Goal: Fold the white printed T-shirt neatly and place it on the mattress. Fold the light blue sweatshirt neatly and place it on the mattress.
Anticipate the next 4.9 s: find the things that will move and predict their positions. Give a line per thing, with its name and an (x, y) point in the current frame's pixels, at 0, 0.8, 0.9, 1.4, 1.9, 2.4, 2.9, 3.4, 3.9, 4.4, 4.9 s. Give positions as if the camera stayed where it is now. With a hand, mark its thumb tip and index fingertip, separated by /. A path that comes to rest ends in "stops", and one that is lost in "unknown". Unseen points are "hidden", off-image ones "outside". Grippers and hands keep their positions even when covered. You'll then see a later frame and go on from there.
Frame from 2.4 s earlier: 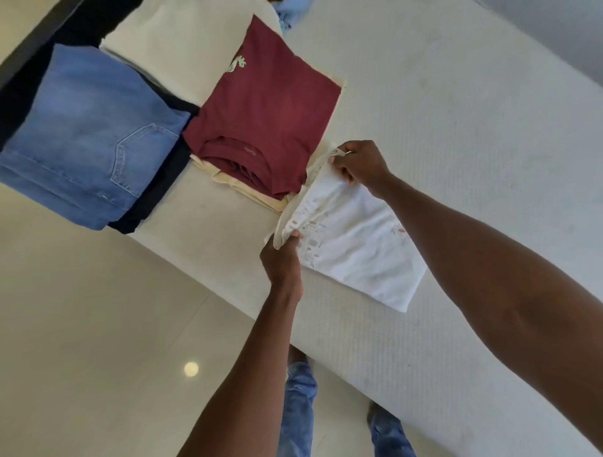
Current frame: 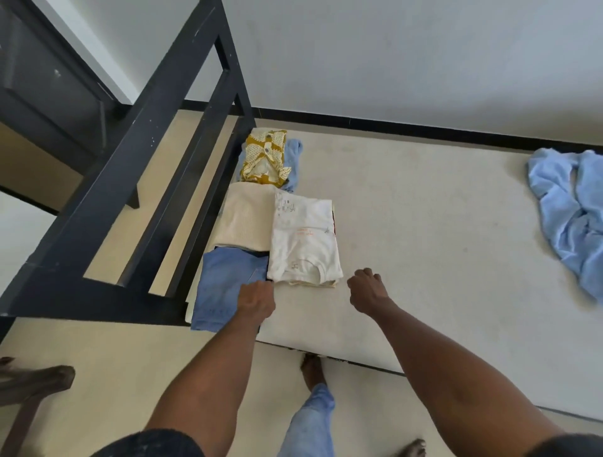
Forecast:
light blue hooded sweatshirt: (577, 212) (577, 212) (577, 212) (577, 212) (577, 212) (577, 212) outside outside outside outside outside
left hand: (264, 291)/(264, 291) (484, 404)/(478, 393) (524, 410)/(513, 398) outside outside outside outside outside outside unknown
right hand: (357, 290)/(354, 288) outside outside outside outside outside outside outside unknown

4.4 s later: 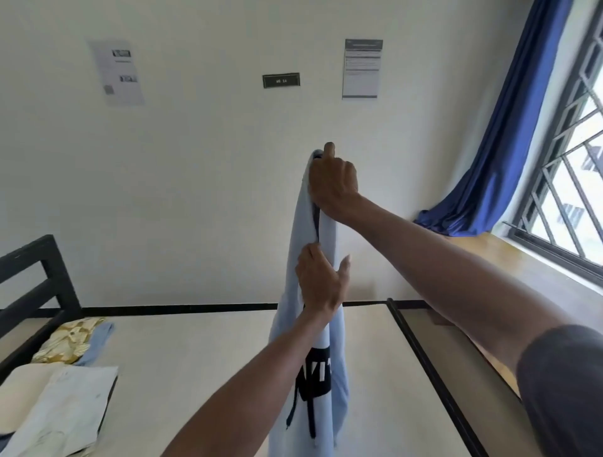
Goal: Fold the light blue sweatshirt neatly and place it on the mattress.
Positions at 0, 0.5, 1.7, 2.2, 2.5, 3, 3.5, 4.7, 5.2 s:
light blue hooded sweatshirt: (311, 344) (308, 356) (274, 343) (244, 387) (239, 377) (188, 397) (173, 383) (249, 348) (273, 332)
left hand: (347, 256)/(321, 251) (298, 246)/(297, 261) (250, 242)/(256, 238) (268, 305)/(258, 308) (203, 279)/(210, 293) (150, 269)/(160, 282) (128, 261)/(141, 273) (198, 325)/(207, 300) (245, 277)/(250, 283)
right hand: (324, 168)/(323, 157) (303, 225)/(295, 219) (268, 306)/(267, 293) (253, 220)/(251, 204) (253, 323)/(258, 325) (260, 293)/(257, 297) (175, 317)/(177, 318) (212, 269)/(207, 274) (270, 238)/(275, 249)

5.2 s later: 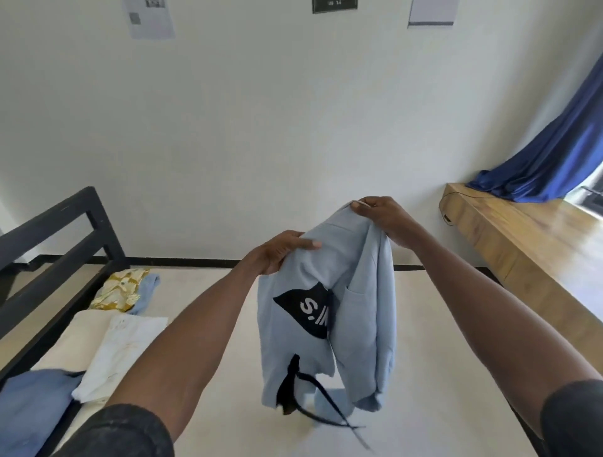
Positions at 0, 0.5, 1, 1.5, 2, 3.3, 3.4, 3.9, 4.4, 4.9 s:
light blue hooded sweatshirt: (332, 302) (310, 254) (282, 245) (263, 230) (198, 239) (239, 262) (242, 269) (269, 266) (259, 275) (265, 267)
left hand: (320, 249)/(322, 255) (308, 199)/(304, 200) (249, 170)/(247, 172) (248, 153)/(249, 157) (197, 131)/(196, 135) (196, 208)/(193, 208) (202, 211)/(198, 209) (229, 234)/(227, 220) (236, 216)/(234, 218) (214, 216)/(207, 217)
right hand: (350, 203)/(351, 217) (338, 237)/(338, 225) (348, 216)/(349, 229) (353, 234)/(331, 258) (217, 254)/(216, 264) (327, 213)/(327, 229) (325, 233)/(329, 239) (376, 225)/(370, 222) (351, 276)/(352, 273) (351, 227)/(358, 231)

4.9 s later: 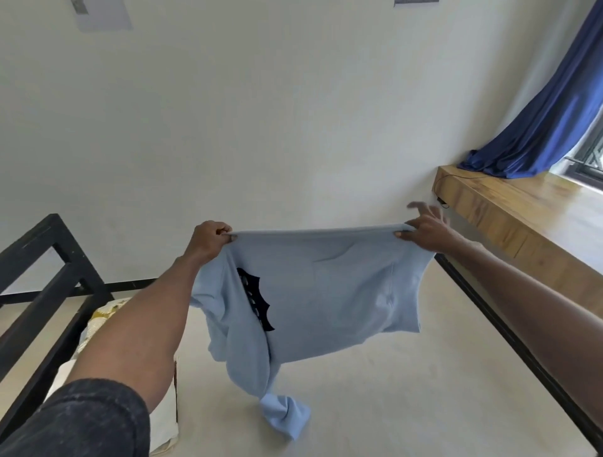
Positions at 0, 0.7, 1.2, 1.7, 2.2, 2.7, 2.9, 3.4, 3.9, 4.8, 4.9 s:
light blue hooded sweatshirt: (306, 290) (303, 260) (307, 274) (295, 198) (300, 374) (306, 400) (308, 411) (310, 398) (310, 390) (314, 396) (312, 396)
left hand: (235, 238)/(228, 241) (232, 210)/(218, 216) (233, 241)/(230, 236) (209, 179)/(213, 168) (244, 451)/(247, 443) outside outside (338, 423)/(336, 414) (352, 385)/(340, 355) (327, 402)/(316, 393) (309, 425)/(298, 415)
right hand: (398, 233)/(403, 236) (430, 202)/(429, 192) (407, 234)/(400, 236) (405, 191)/(398, 183) (412, 382)/(400, 372) (419, 437)/(415, 435) (410, 454)/(408, 451) (414, 433)/(412, 438) (380, 342)/(377, 341) (385, 395)/(400, 388) (360, 417)/(367, 400)

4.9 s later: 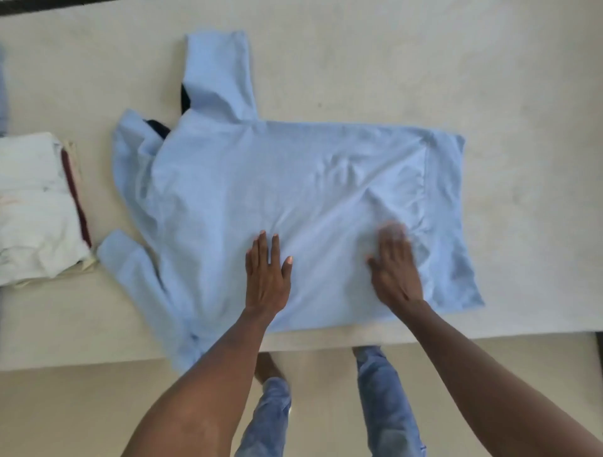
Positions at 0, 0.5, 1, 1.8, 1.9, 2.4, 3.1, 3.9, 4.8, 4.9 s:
light blue hooded sweatshirt: (297, 217) (295, 228) (296, 239) (299, 232) (297, 231) (264, 222) (280, 221) (292, 234) (297, 239) (296, 238)
left hand: (288, 258)/(275, 239) (176, 358)/(145, 348) (196, 343)/(178, 341) (150, 282)/(152, 279) (140, 256)/(145, 257) (95, 208)/(105, 213) (183, 244)/(175, 219) (279, 347)/(285, 322) (255, 351)/(267, 321) (254, 351)/(265, 321)
right hand: (372, 253)/(388, 228) (248, 326)/(266, 324) (246, 364)/(247, 373) (275, 289)/(269, 278) (261, 283)/(245, 255) (196, 223)/(187, 187) (269, 244)/(281, 216) (431, 337)/(426, 310) (481, 347)/(468, 332) (478, 350)/(466, 333)

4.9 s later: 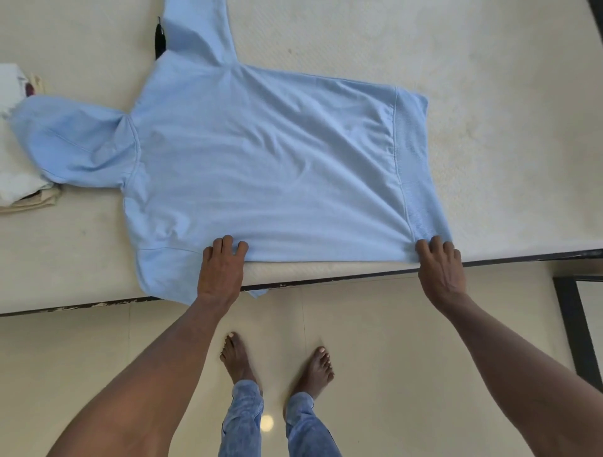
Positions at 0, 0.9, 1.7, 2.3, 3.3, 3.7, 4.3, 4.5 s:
light blue hooded sweatshirt: (264, 165) (274, 168) (269, 138) (252, 134) (223, 128) (223, 129) (232, 128) (226, 128)
left hand: (222, 286)/(234, 254) (213, 278)/(222, 258) (201, 155)/(218, 151) (198, 119)/(198, 119) (148, 160)/(143, 171) (134, 175)/(127, 188) (163, 154)/(171, 137) (173, 127)/(178, 131)
right hand: (442, 272)/(429, 255) (438, 270)/(427, 250) (445, 176)/(432, 164) (332, 179)/(330, 178) (234, 107)/(243, 110) (231, 147)/(241, 149) (228, 127)/(242, 119) (231, 104)/(235, 103)

